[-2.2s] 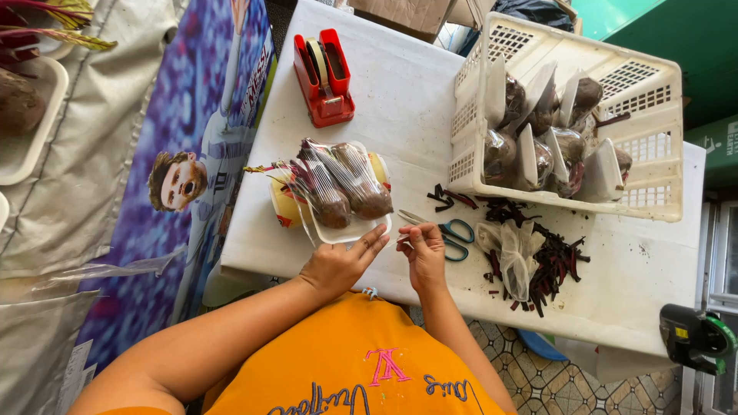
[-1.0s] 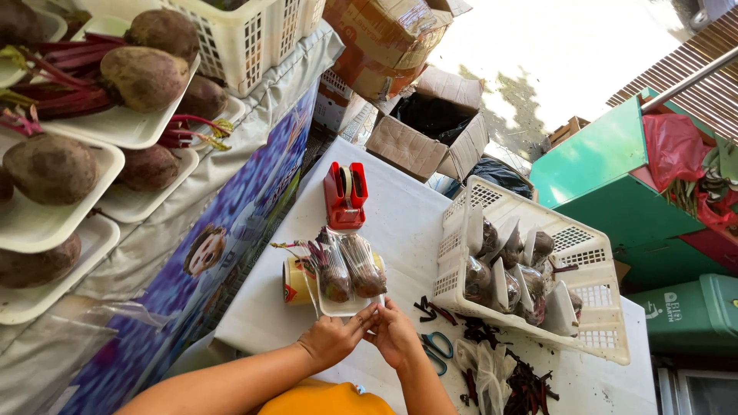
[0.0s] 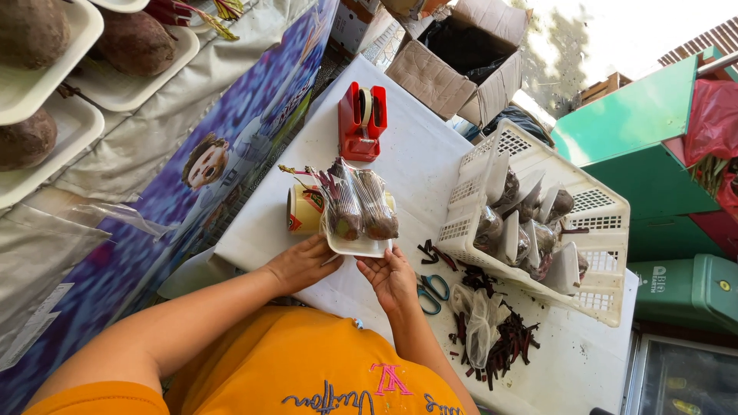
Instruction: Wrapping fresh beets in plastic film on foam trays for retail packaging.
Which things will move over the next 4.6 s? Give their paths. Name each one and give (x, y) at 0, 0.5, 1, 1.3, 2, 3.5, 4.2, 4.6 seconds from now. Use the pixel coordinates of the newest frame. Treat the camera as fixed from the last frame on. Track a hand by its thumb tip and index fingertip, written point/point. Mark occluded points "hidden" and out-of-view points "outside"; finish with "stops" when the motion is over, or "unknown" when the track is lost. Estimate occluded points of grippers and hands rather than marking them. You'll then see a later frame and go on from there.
foam tray of beets: (359, 211) (358, 219) (359, 223) (364, 232) (366, 249) (366, 262) (366, 254) (359, 252)
left hand: (335, 258)/(348, 255) (320, 259)/(326, 259) (330, 271)/(337, 263) (344, 275)/(363, 243) (349, 303)/(360, 264) (340, 309)/(350, 268) (343, 302)/(352, 263) (332, 299)/(341, 259)
right hand: (388, 248)/(382, 239) (385, 259)/(383, 247) (384, 263)/(383, 248) (388, 273)/(386, 256) (401, 216)/(390, 226) (399, 233)/(402, 240) (406, 203)/(401, 211) (401, 213)/(398, 220)

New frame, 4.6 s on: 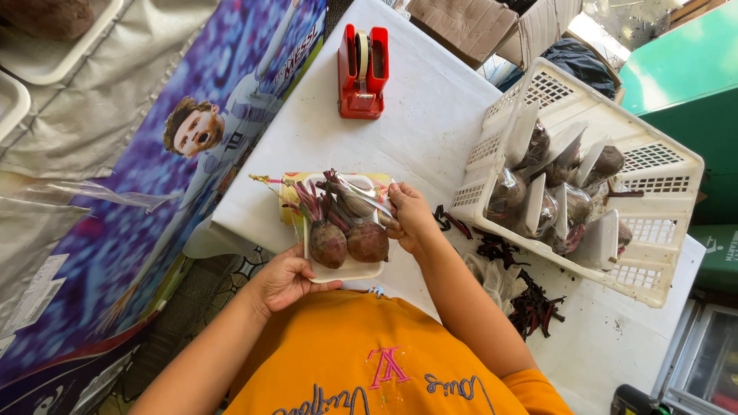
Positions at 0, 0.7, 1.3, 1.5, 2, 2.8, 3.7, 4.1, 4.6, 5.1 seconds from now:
foam tray of beets: (344, 227) (343, 226) (344, 228) (341, 227) (343, 231) (339, 245) (373, 236) (368, 201) (371, 192) (379, 184)
yellow roll of plastic film: (334, 196) (334, 196) (334, 196) (334, 196) (334, 196) (378, 231) (356, 251) (355, 260) stops
left hand: (313, 276)/(327, 233) (315, 276)/(326, 230) (314, 277)/(325, 230) (310, 273)/(321, 226) (332, 252)/(323, 228) (326, 291)/(315, 240) (344, 285)/(347, 227) (354, 251)/(347, 200) (358, 228)/(353, 185) (366, 217)/(336, 172)
right hand: (393, 183)/(388, 192) (399, 196)/(395, 211) (387, 205)/(380, 217) (385, 205)/(376, 215) (389, 213)/(380, 223) (388, 241)/(395, 203) (380, 218)/(370, 223) (391, 197)/(358, 215) (411, 225)/(371, 205) (389, 232)/(385, 195)

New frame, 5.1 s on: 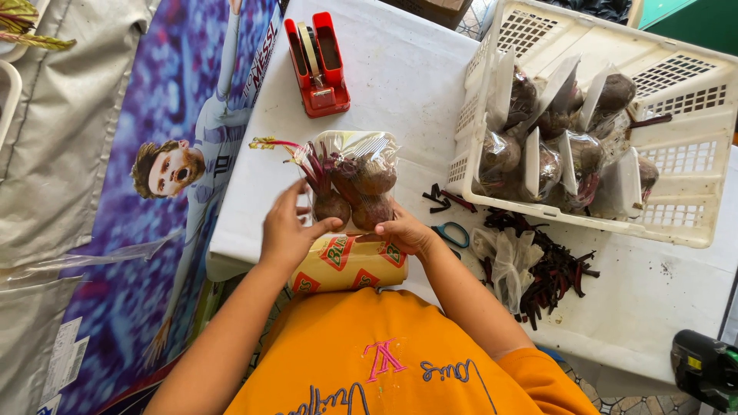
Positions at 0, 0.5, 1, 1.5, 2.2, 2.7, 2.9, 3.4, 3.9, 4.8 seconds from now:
foam tray of beets: (352, 183) (355, 180) (345, 174) (349, 199) (366, 209) (353, 197) (350, 186) (339, 166) (331, 166) (361, 198)
blue-handled scissors: (446, 233) (446, 233) (430, 230) (458, 260) (404, 266) (344, 264) (348, 248) hidden hidden hidden
left hand: (340, 222)/(302, 182) (338, 231)/(346, 188) (336, 228)/(332, 182) (335, 257)/(338, 206) (343, 267)/(347, 211) (336, 257)/(341, 200) (333, 250)/(337, 191) (322, 227)/(325, 176) (315, 214)/(319, 170) (341, 244)/(344, 202)
right hand: (373, 229)/(365, 190) (373, 232)/(372, 190) (448, 246)/(441, 223) (477, 283)/(464, 249) (405, 265)/(388, 248) (333, 262)/(341, 245) (341, 238)/(351, 230) (375, 241)/(365, 208) (379, 223)/(383, 213) (436, 197)/(379, 181)

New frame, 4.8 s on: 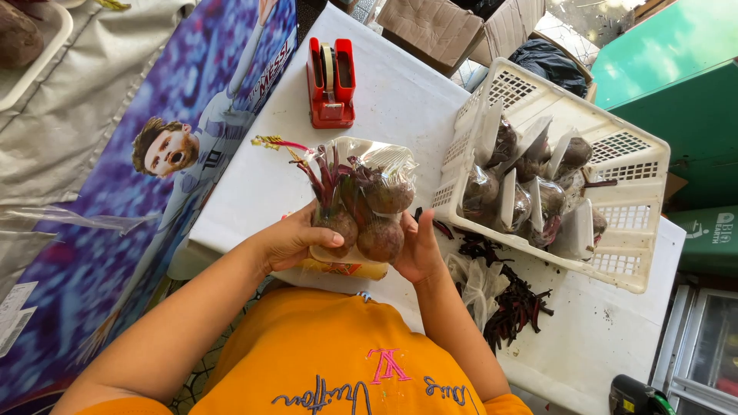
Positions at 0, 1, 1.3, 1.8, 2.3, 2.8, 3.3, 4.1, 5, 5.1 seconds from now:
foam tray of beets: (363, 201) (359, 224) (358, 241) (365, 246) (362, 254) (371, 256) (371, 265) stops
left hand: (341, 239)/(345, 203) (353, 253)/(344, 214) (346, 274)/(332, 237) (355, 288)/(338, 243) (352, 291)/(337, 249) (363, 290)/(354, 244) (358, 298)/(365, 262) (358, 288)/(375, 262) (351, 256)/(346, 236) (352, 254)/(346, 232)
right hand: (432, 207)/(380, 190) (383, 269)/(385, 219) (425, 221)/(411, 227) (419, 215)/(415, 224) (423, 220)/(415, 228) (429, 221)/(421, 228) (429, 228)/(420, 237) (428, 228)/(416, 235) (420, 242)/(409, 246) (420, 240)/(409, 244)

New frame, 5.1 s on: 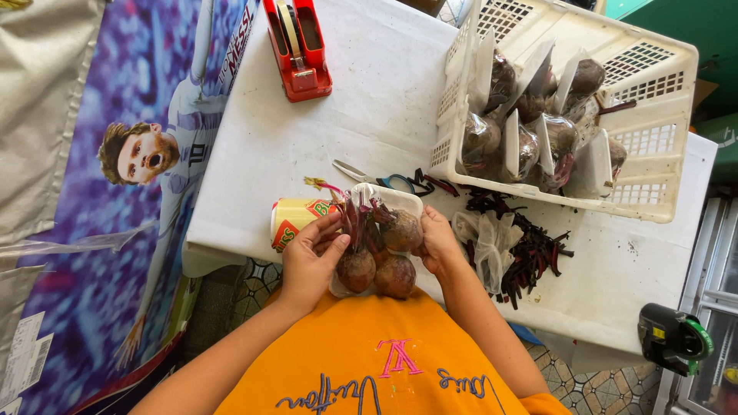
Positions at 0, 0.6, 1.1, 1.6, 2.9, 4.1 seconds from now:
left hand: (347, 236)/(338, 213) (345, 220)/(350, 211) (342, 236)/(337, 237) (348, 219)/(345, 219) (331, 222)/(330, 228) (322, 210)/(329, 214)

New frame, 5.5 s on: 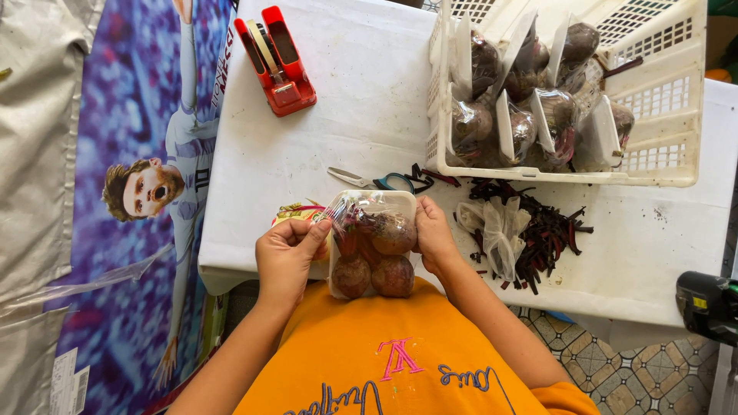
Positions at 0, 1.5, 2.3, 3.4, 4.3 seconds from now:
left hand: (325, 221)/(319, 229) (306, 207)/(309, 219) (302, 207)/(298, 210) (297, 213)/(296, 217) (304, 217)/(307, 218)

